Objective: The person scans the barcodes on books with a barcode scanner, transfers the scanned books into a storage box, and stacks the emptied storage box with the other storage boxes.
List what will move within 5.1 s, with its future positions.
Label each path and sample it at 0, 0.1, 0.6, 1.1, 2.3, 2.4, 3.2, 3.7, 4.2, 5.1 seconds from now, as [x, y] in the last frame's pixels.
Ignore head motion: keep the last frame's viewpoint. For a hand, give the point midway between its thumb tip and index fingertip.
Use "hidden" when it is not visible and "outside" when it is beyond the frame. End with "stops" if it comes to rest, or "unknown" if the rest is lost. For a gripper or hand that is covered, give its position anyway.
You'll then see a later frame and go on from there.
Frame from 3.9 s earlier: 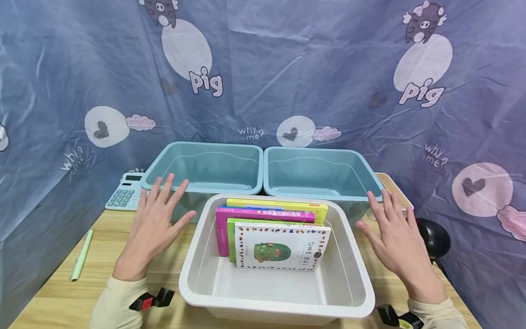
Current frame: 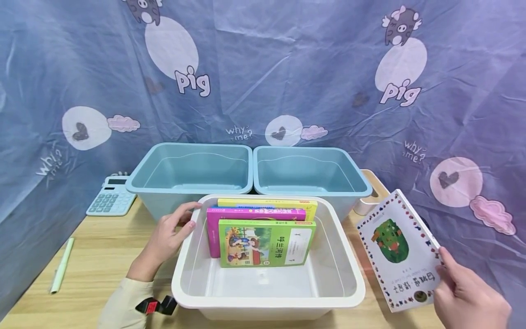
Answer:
white book with dotted border and green picture: [401, 252] [395, 250] [381, 244] [381, 245] [375, 246] [375, 246] [391, 240] [385, 243] [379, 243] [377, 241]
right hand: [456, 260] [447, 257] [422, 248] [418, 244] [402, 246] [403, 246] [428, 239] [415, 242] [403, 241] [397, 240]

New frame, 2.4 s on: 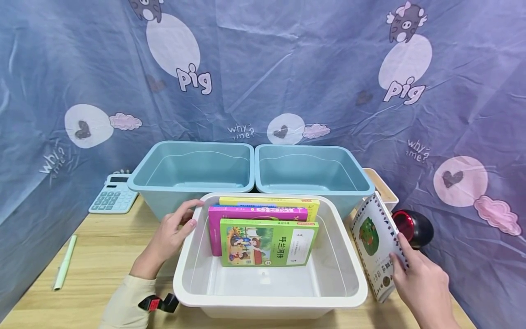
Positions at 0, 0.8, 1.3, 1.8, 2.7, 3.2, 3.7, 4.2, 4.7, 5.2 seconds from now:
white book with dotted border and green picture: [377, 246] [394, 240] [387, 243] [382, 243] [380, 241] [382, 238] [381, 232] [386, 242] [388, 253] [384, 254]
right hand: [406, 246] [431, 240] [418, 242] [407, 241] [400, 240] [407, 237] [407, 230] [416, 239] [416, 256] [412, 253]

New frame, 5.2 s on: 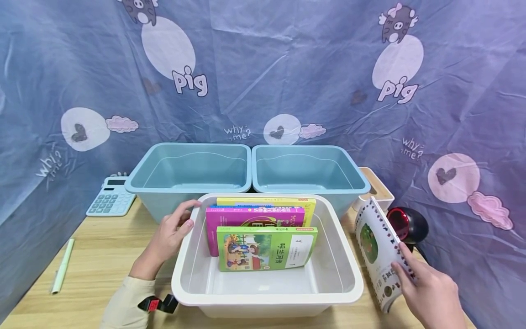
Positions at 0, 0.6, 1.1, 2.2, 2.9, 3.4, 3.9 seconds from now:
white book with dotted border and green picture: [380, 253] [380, 252] [393, 240] [386, 245] [377, 244] [378, 243] [387, 245]
right hand: [406, 252] [411, 255] [436, 249] [420, 246] [407, 244] [409, 244] [422, 248]

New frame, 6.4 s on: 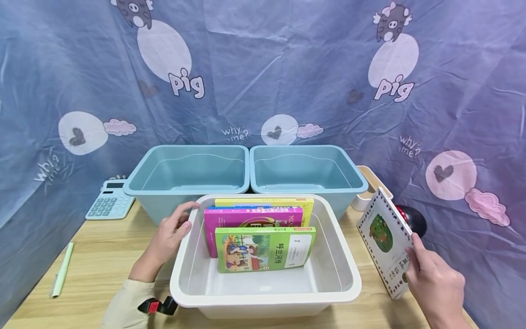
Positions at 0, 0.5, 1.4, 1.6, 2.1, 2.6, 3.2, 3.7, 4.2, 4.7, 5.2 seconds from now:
white book with dotted border and green picture: [388, 243] [378, 242] [374, 243] [374, 243] [394, 237] [364, 149] [214, 144] [190, 161] [194, 184] [194, 188] [199, 187]
right hand: [422, 245] [407, 245] [400, 248] [401, 248] [434, 238] [417, 147] [241, 125] [212, 139] [218, 176] [215, 186] [235, 175]

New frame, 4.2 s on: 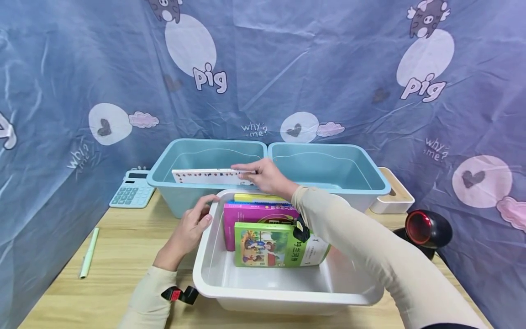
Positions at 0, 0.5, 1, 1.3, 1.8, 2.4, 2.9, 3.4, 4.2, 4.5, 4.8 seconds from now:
green illustrated book: [282, 245] [282, 245] [282, 245] [282, 245] [283, 251] [276, 235] [342, 183] [451, 216] [461, 230] [455, 230] [429, 234]
right hand: [238, 172] [235, 181] [257, 172] [305, 211] [315, 242] [309, 226] [402, 199] [508, 224] [512, 246] [508, 243] [477, 243]

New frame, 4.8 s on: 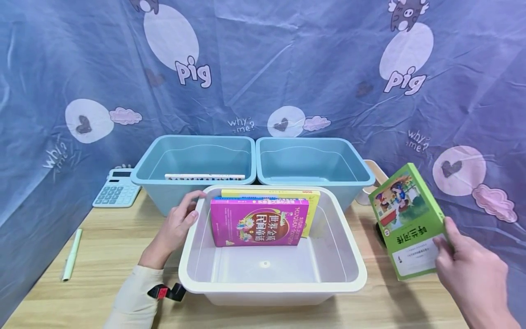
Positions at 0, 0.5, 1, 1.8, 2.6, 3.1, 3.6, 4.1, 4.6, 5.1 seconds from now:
green illustrated book: [410, 223] [387, 241] [386, 240] [408, 145] [203, 137] [194, 170] [200, 176] stops
right hand: [454, 230] [423, 239] [419, 242] [452, 147] [228, 124] [219, 163] [216, 174] [222, 166] [268, 178] [298, 207]

